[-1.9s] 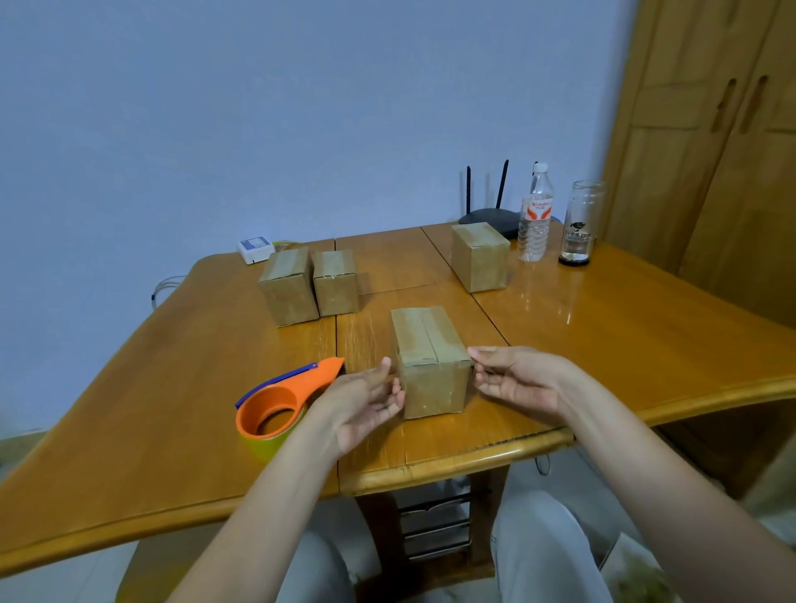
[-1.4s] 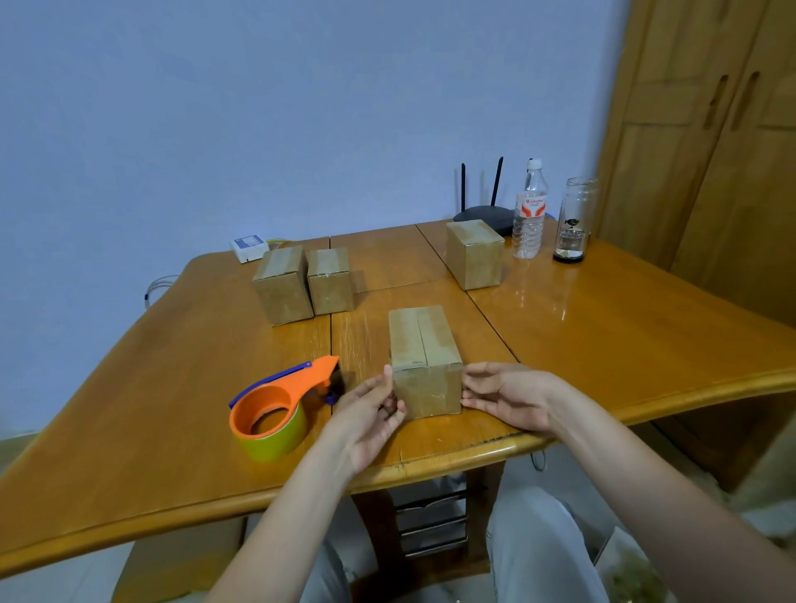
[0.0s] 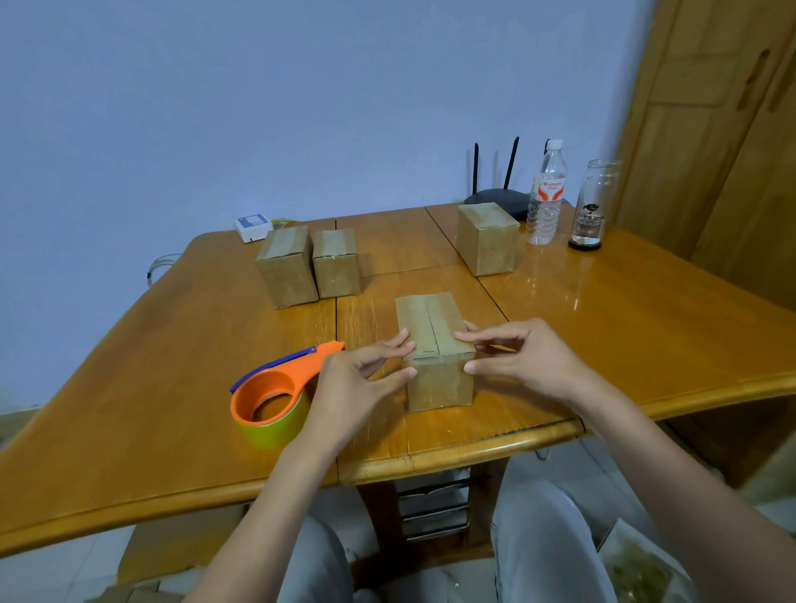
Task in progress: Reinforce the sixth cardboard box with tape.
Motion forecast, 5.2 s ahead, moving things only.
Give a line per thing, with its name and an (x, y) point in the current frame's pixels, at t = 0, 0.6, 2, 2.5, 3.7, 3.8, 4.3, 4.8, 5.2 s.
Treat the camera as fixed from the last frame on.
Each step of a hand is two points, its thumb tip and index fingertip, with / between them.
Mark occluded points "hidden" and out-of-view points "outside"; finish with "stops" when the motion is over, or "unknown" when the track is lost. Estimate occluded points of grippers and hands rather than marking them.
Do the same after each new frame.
left hand: (412, 372)/(412, 341) (411, 368)/(409, 340) (414, 366)/(412, 342) (410, 369)/(410, 342) (428, 358)/(413, 346) (422, 360)/(413, 344) (425, 353)/(413, 345) (422, 357)/(410, 342) (420, 359)/(412, 342)
right hand: (469, 371)/(456, 333) (468, 366)/(457, 332) (464, 367)/(456, 336) (465, 361)/(455, 332) (446, 358)/(452, 345) (456, 358)/(450, 344) (440, 349)/(453, 341) (452, 348)/(451, 336) (449, 360)/(449, 339)

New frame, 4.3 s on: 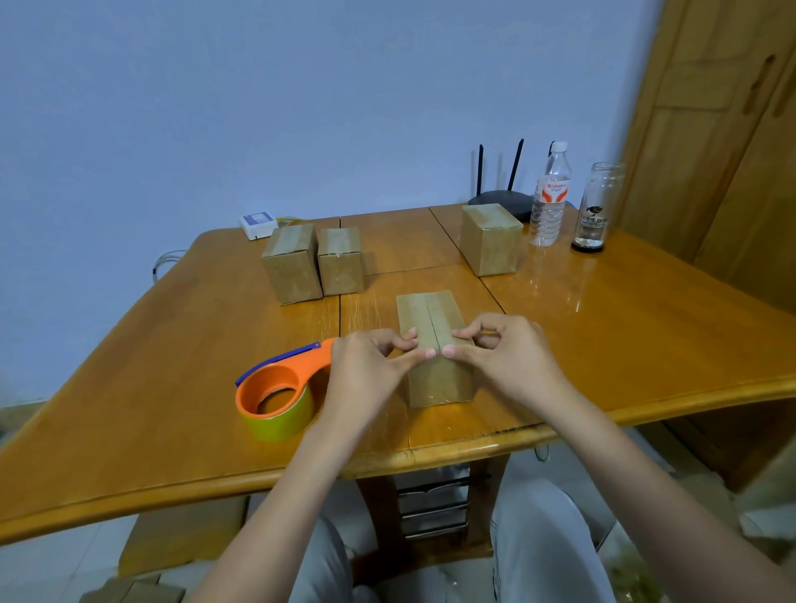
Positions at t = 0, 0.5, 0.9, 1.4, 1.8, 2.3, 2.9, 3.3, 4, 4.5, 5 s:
small brown cardboard box: (435, 349) (436, 350) (436, 351) (451, 358) (443, 354) (436, 343) stops
orange tape dispenser with yellow-green tape roll: (282, 389) (282, 389) (282, 389) (282, 389) (282, 389) (282, 389) (288, 386) (303, 379) (296, 371) (286, 372) (262, 378)
left hand: (429, 349)/(417, 342) (426, 354)/(414, 339) (423, 355)/(416, 339) (400, 353)/(432, 334) (410, 318)/(416, 286) (433, 331)/(404, 305) (284, 380)/(309, 324) (303, 384)/(295, 377) (302, 388)/(317, 378) (299, 369)/(293, 375) (260, 390)/(259, 385)
right hand: (443, 347)/(456, 339) (455, 346)/(454, 333) (452, 357)/(452, 337) (424, 331)/(465, 295) (498, 336)/(444, 279) (444, 319)/(455, 292) (390, 313)/(404, 285) (406, 286)/(405, 269) (366, 318)/(374, 324) (398, 300)/(406, 312) (449, 280)/(454, 289)

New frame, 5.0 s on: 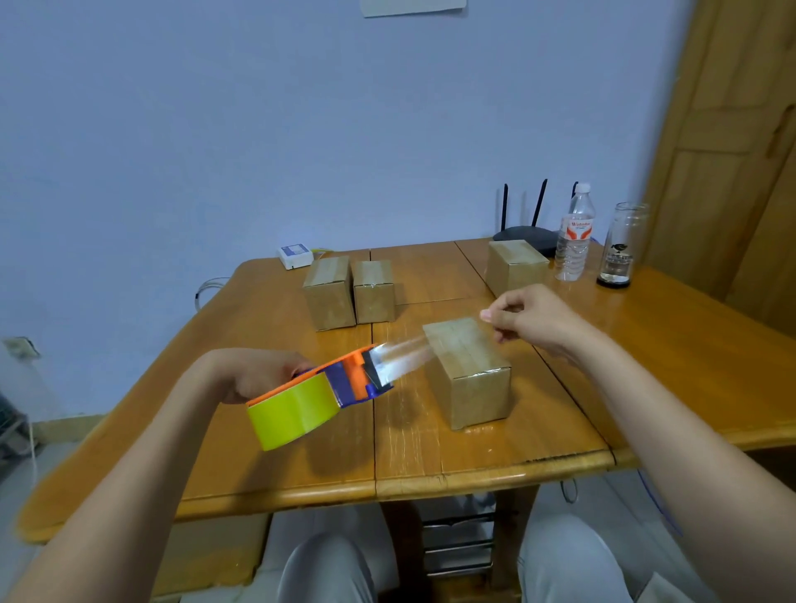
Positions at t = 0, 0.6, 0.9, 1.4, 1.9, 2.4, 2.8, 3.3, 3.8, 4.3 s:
orange tape dispenser with yellow-green tape roll: (313, 397) (328, 385) (340, 379) (358, 379) (377, 392) (384, 402) (379, 401) (385, 398) (371, 395) (345, 396)
left hand: (306, 409)/(302, 405) (314, 392)/(318, 386) (320, 380)/(334, 378) (331, 367)/(351, 359) (344, 387)/(371, 366) (347, 406)/(376, 380) (345, 404)/(373, 379) (356, 405)/(383, 375) (338, 404)/(370, 375) (308, 394)/(339, 377)
right hand: (481, 312)/(485, 321) (523, 345)/(504, 342) (538, 353)/(514, 344) (527, 336)/(521, 333) (534, 355)/(533, 355) (524, 375)/(524, 377) (513, 313)/(507, 304) (437, 346)/(434, 321) stops

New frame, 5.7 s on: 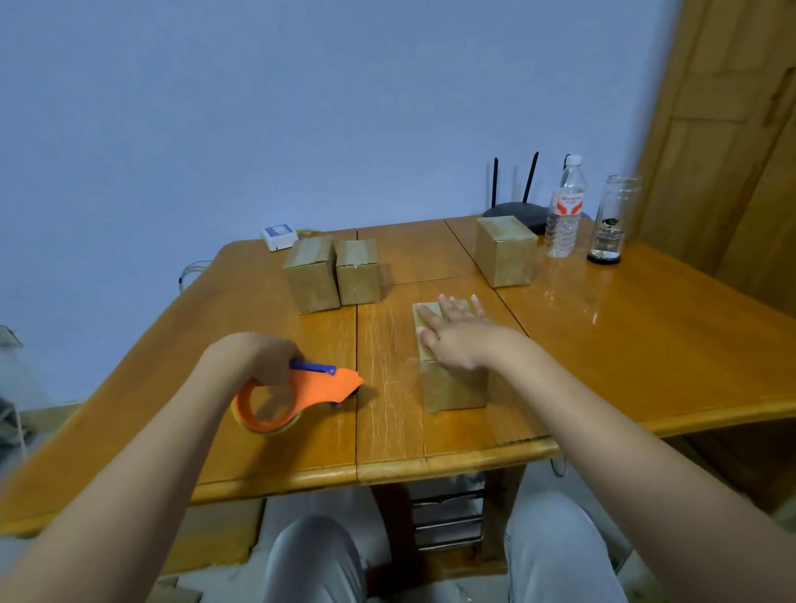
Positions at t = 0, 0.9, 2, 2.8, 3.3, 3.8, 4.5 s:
left hand: (272, 374)/(292, 374) (397, 324)/(397, 305) (422, 361)/(427, 362) (422, 364)/(430, 340) (426, 374)/(433, 348) (429, 377)/(432, 352) (422, 377)/(431, 350)
right hand: (421, 324)/(421, 300) (475, 307)/(469, 310) (487, 368)/(478, 367) (493, 364)/(470, 320) (491, 371)/(469, 335) (486, 377)/(469, 338) (493, 387)/(472, 332)

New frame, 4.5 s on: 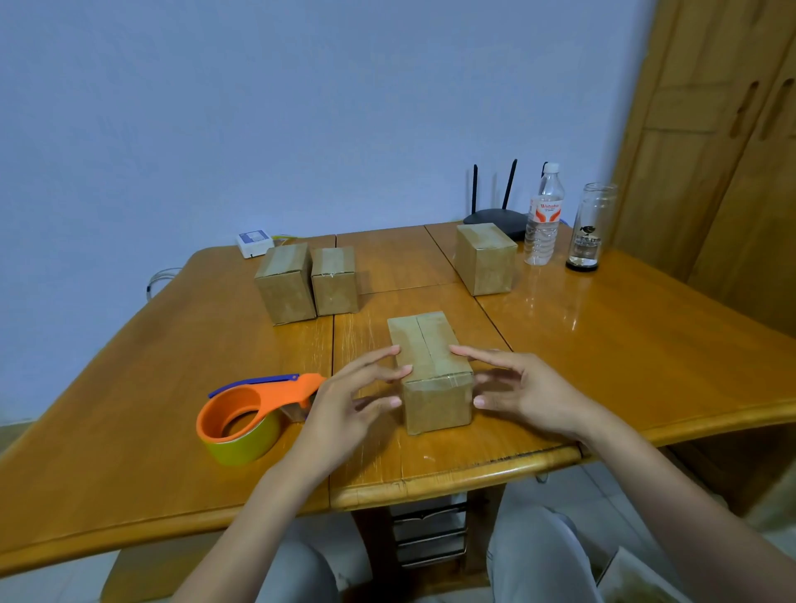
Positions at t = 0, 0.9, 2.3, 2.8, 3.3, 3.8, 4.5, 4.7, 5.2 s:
left hand: (400, 395)/(409, 366) (407, 404)/(410, 367) (412, 387)/(408, 378) (412, 397)/(408, 374) (413, 400)/(409, 379) (419, 389)/(399, 382) (423, 380)/(400, 379) (416, 384)/(402, 380) (423, 388)/(401, 379)
right hand: (474, 403)/(451, 346) (469, 398)/(451, 347) (465, 393)/(451, 353) (460, 396)/(450, 355) (456, 402)/(448, 361) (443, 389)/(429, 346) (440, 381)/(429, 347) (448, 386)/(429, 347) (433, 394)/(433, 351)

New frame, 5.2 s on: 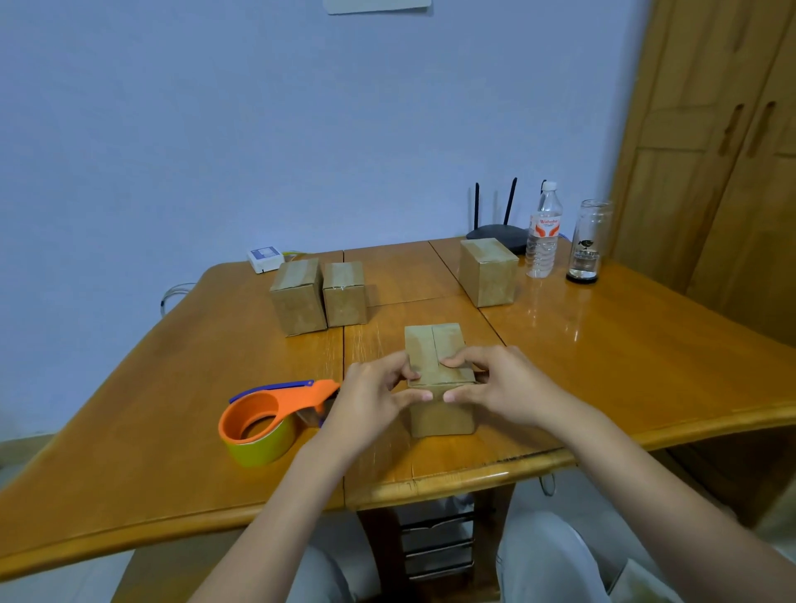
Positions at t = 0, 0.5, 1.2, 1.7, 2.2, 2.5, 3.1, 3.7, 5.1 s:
small brown cardboard box: (440, 380) (440, 381) (449, 325) (436, 373) (436, 375) stops
orange tape dispenser with yellow-green tape roll: (271, 419) (271, 419) (271, 419) (271, 419) (271, 419) (271, 419) (281, 415) (312, 386) (306, 374)
left hand: (432, 392)/(411, 384) (419, 379)/(416, 384) (416, 351)/(418, 337) (416, 361)/(417, 360) (422, 363)/(406, 353) (297, 378)/(331, 328) (280, 408)/(288, 396) (324, 396)/(334, 383) (299, 373)/(305, 372)
right hand: (441, 397)/(441, 358) (447, 374)/(439, 354) (433, 371)/(485, 294) (433, 368)/(432, 336) (461, 334)/(445, 332) (404, 310)/(408, 296) (397, 328)/(403, 318) (352, 338)/(368, 311) (478, 345)/(468, 342)

